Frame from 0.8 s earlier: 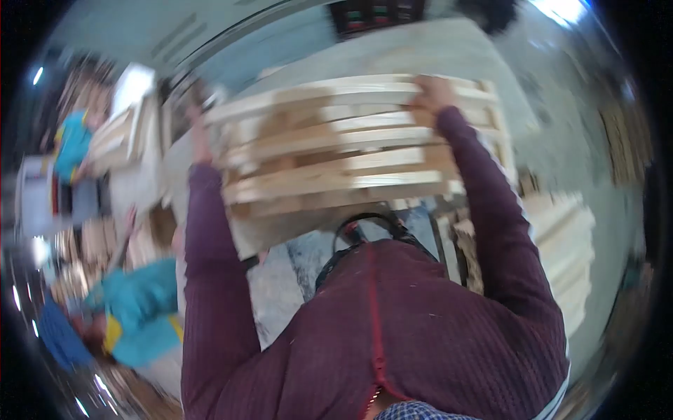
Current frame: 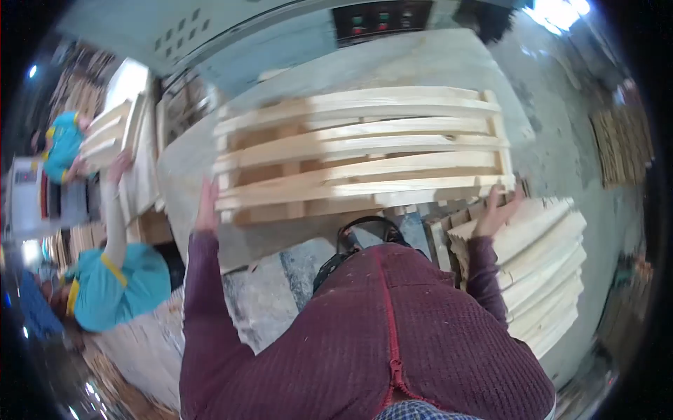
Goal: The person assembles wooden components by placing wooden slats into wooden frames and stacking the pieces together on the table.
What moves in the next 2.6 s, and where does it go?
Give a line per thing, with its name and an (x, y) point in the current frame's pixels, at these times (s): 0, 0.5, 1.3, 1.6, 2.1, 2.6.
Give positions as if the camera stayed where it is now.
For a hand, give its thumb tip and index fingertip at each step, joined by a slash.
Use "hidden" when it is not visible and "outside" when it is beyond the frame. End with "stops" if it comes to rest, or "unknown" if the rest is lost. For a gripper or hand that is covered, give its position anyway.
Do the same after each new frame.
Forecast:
stack of slatted wooden frames: (360, 150) (403, 122) (445, 37) (457, 46) stops
left hand: (201, 182)/(218, 179) (235, 177)/(248, 168) (394, 47)/(370, 41) (382, 67)/(364, 67) (403, 306)/(413, 293) (421, 397)/(426, 384)
right hand: (494, 186)/(517, 187) (476, 160)/(476, 159) (508, 64)/(496, 67) (488, 110)/(490, 105) (429, 342)/(431, 344) (412, 388)/(416, 383)

